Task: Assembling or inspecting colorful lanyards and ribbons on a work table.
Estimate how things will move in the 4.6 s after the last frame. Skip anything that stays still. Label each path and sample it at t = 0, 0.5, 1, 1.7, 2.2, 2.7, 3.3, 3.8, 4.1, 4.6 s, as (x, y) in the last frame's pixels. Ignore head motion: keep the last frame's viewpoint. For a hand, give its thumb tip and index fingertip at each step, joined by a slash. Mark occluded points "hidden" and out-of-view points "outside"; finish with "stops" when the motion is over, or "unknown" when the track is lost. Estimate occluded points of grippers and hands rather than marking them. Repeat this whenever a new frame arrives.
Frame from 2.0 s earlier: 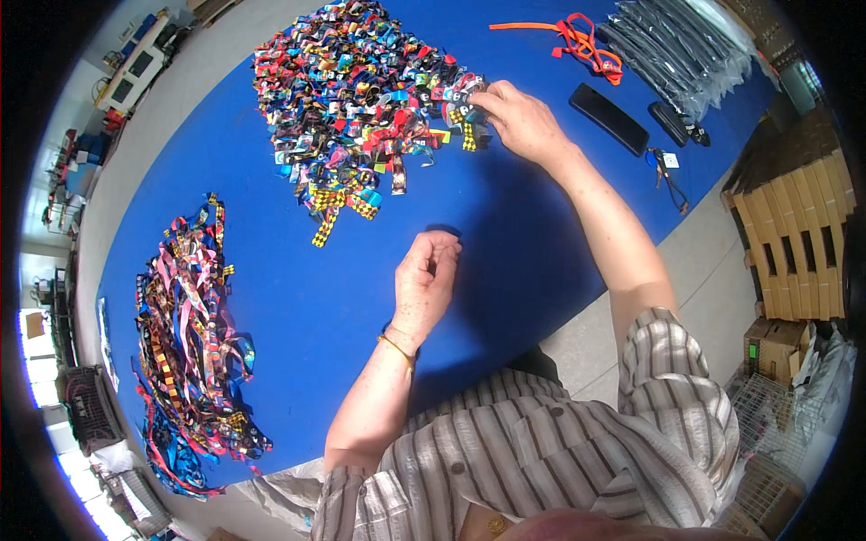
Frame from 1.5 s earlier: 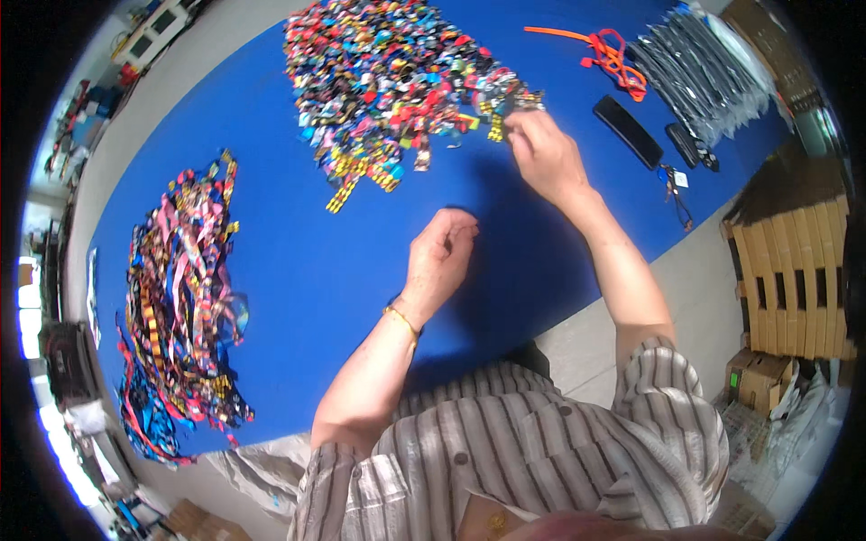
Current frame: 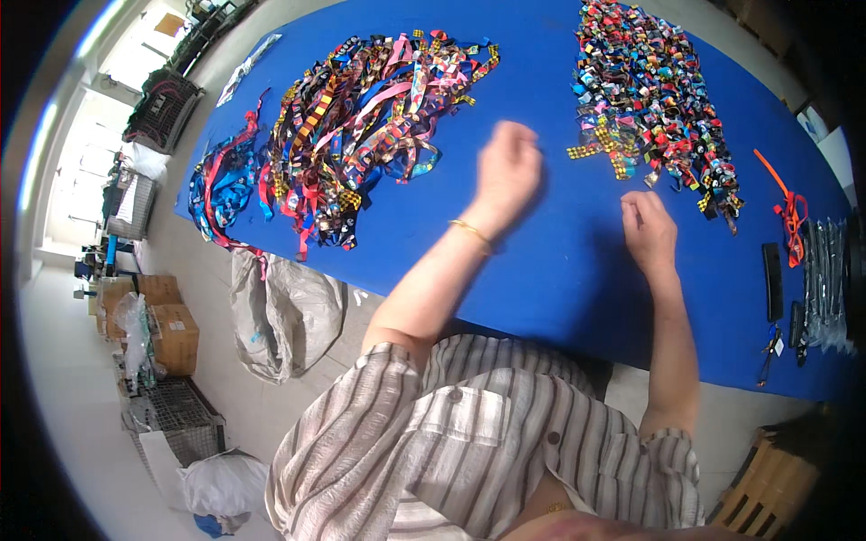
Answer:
white ribbon with colorful cartoon print: hidden (378, 134) (367, 113) (530, 199) (567, 268) (592, 245) (590, 239) (584, 241) (590, 243) (582, 240)
left hand: (527, 141)/(527, 138) (380, 148)/(370, 147) (367, 127)/(363, 129) (558, 261)/(567, 249) (538, 252)/(532, 247) (493, 215)/(485, 215) (463, 200)/(455, 199) (446, 203)/(442, 199) (443, 206)/(434, 199) (530, 219)/(518, 215)
right hand: (631, 205)/(631, 201) (630, 204)/(630, 200) (631, 202)/(630, 199) (575, 263)/(568, 233) (598, 285)/(606, 286) (667, 271)/(671, 279) (693, 281)/(695, 283) (700, 282)/(705, 278) (705, 284)/(709, 283) (627, 246)/(630, 245)

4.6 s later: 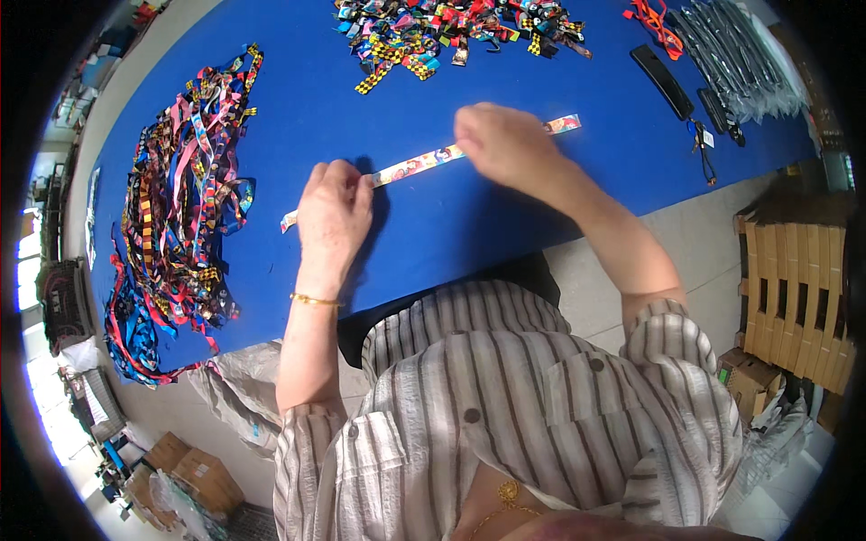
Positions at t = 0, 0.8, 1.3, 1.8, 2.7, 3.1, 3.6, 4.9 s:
white ribbon with colorful cartoon print: (425, 161) (411, 167) (389, 154) (388, 122) (402, 135) (397, 140) (408, 140) (373, 130)
left hand: (360, 177)/(348, 181) (343, 189)/(336, 190) (369, 168)/(364, 160) (376, 109)/(380, 105) (385, 126)/(391, 123) (382, 116)/(387, 129) (404, 127)/(404, 140) (331, 113)/(349, 120)
right hand: (473, 136)/(476, 133) (539, 122)/(548, 121) (393, 155)/(395, 151) (387, 93)/(367, 103) (395, 130)/(378, 114) (396, 128)/(386, 115) (397, 112)/(399, 114) (407, 107)/(406, 104)

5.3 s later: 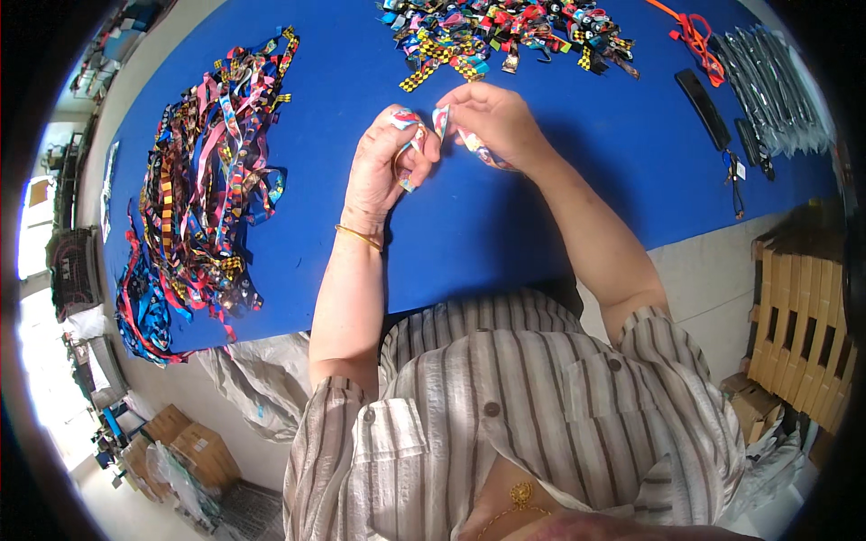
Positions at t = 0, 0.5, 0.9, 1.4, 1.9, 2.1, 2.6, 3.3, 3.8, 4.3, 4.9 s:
left hand: (408, 123)/(413, 128) (423, 126)/(435, 132) (431, 125)/(444, 131) (417, 122)/(430, 125) (426, 125)/(436, 119) (426, 125)/(436, 122) (409, 115)/(422, 113) (373, 109)/(391, 106) (380, 110)/(396, 111) (396, 107)/(407, 116) (408, 110)/(408, 112)
right hand: (449, 113)/(439, 106) (439, 117)/(433, 115) (440, 112)/(429, 113) (447, 101)/(433, 103) (443, 109)/(432, 108) (444, 113)/(435, 102) (439, 123)/(441, 122) (460, 93)/(456, 98) (452, 101)/(449, 111) (447, 112)/(443, 117) (443, 116)/(441, 122)

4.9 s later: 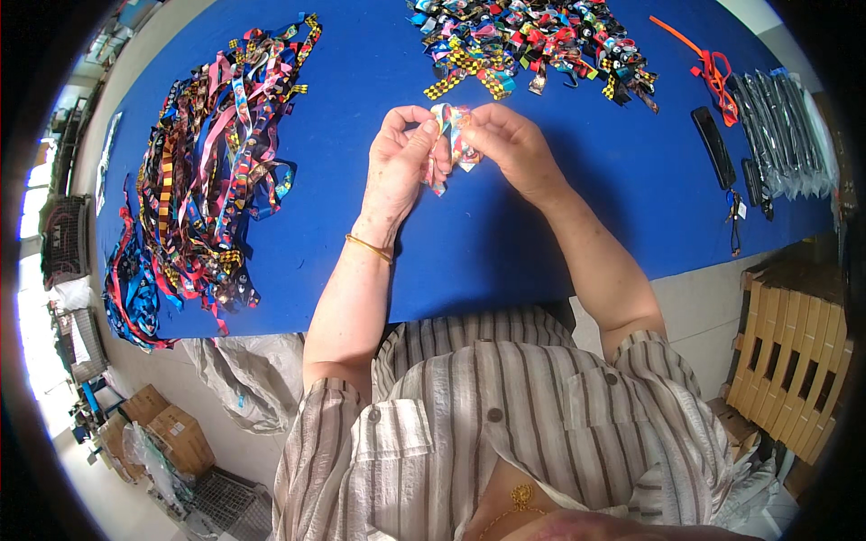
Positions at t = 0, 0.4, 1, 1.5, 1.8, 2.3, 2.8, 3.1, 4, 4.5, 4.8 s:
white ribbon with colorful cartoon print: (448, 137) (456, 154) (469, 157) (457, 150) (443, 151) (451, 145) (450, 146) (449, 147) (467, 154) (474, 136) (469, 129)
left hand: (431, 119)/(430, 120) (452, 135)/(456, 128) (460, 142)/(457, 137) (447, 131)/(447, 137) (434, 128)/(432, 133) (456, 158)/(435, 155) (454, 158)/(432, 154) (451, 156)/(429, 153) (455, 151)/(446, 155) (458, 146)/(452, 146) (448, 138)/(448, 124)
right hand: (466, 130)/(463, 136) (464, 139)/(460, 141) (466, 125)/(464, 145) (467, 134)/(467, 128) (468, 157)/(464, 148) (473, 158)/(459, 128) (465, 155)/(462, 145) (465, 156)/(475, 158) (468, 132)/(462, 151) (487, 114)/(480, 123) (485, 112)/(482, 115)

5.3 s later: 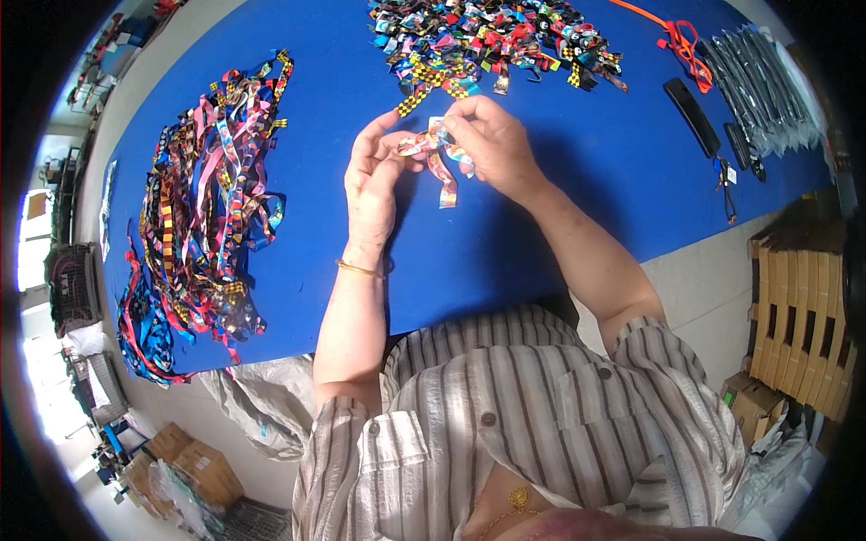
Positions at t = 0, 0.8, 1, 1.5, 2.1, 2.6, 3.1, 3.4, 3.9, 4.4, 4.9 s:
white ribbon with colorful cartoon print: (433, 143) (432, 146) (435, 143) (432, 156) (436, 161) (425, 157) (420, 151) (420, 149) (426, 143) (423, 140) (427, 147)
left hand: (402, 148)/(403, 118) (407, 146)/(405, 145) (409, 148)/(406, 144) (413, 144)/(409, 142) (426, 154)/(416, 149) (416, 151)/(404, 144) (409, 148)/(403, 135) (407, 148)/(398, 130) (399, 141)/(409, 138) (390, 134)/(395, 133) (414, 142)/(414, 141)
right hand: (451, 122)/(449, 121) (451, 121)/(450, 123) (460, 112)/(459, 115) (447, 123)/(444, 125) (445, 138)/(440, 142) (441, 140)/(438, 152) (436, 160)/(442, 166) (436, 147)/(439, 150) (444, 126)/(437, 131) (444, 122)/(437, 124) (440, 129)/(436, 132)

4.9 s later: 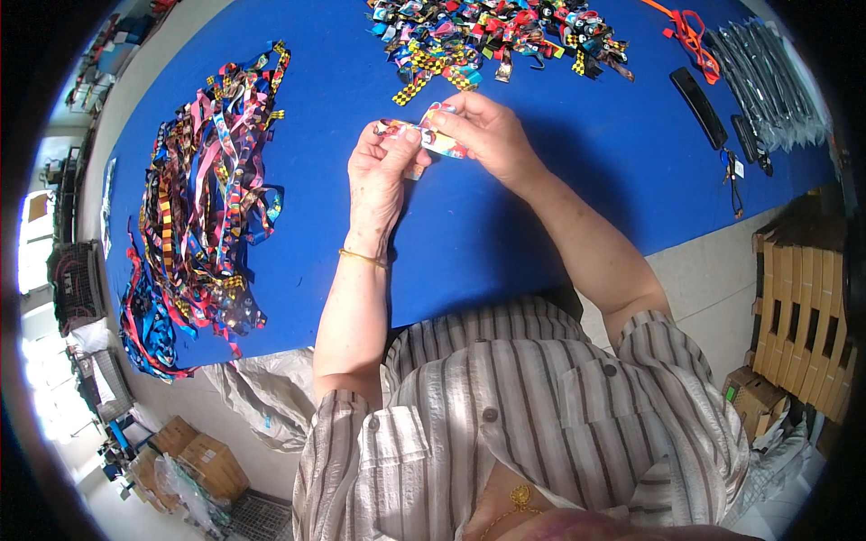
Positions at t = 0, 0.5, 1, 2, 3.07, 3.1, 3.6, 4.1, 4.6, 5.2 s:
white ribbon with colorful cartoon print: (425, 137) (431, 142) (437, 130) (429, 148) (439, 155) (439, 155) (442, 151) (434, 152) (416, 144) (448, 136)
left hand: (411, 132)/(411, 131) (419, 138)/(410, 132) (430, 138)/(424, 127) (430, 140)/(435, 143) (456, 159)/(452, 164) (456, 159)/(451, 164) (454, 159)/(447, 166) (424, 143)/(420, 165) (395, 162)/(389, 156) (461, 168)/(452, 158)
right hand: (438, 118)/(434, 121) (443, 118)/(437, 120) (437, 123)/(436, 125) (437, 125)/(440, 131) (438, 144)/(441, 142) (438, 142)/(441, 141) (437, 127)/(440, 133) (441, 142)/(443, 133) (443, 132)/(449, 119) (465, 113)/(471, 95)

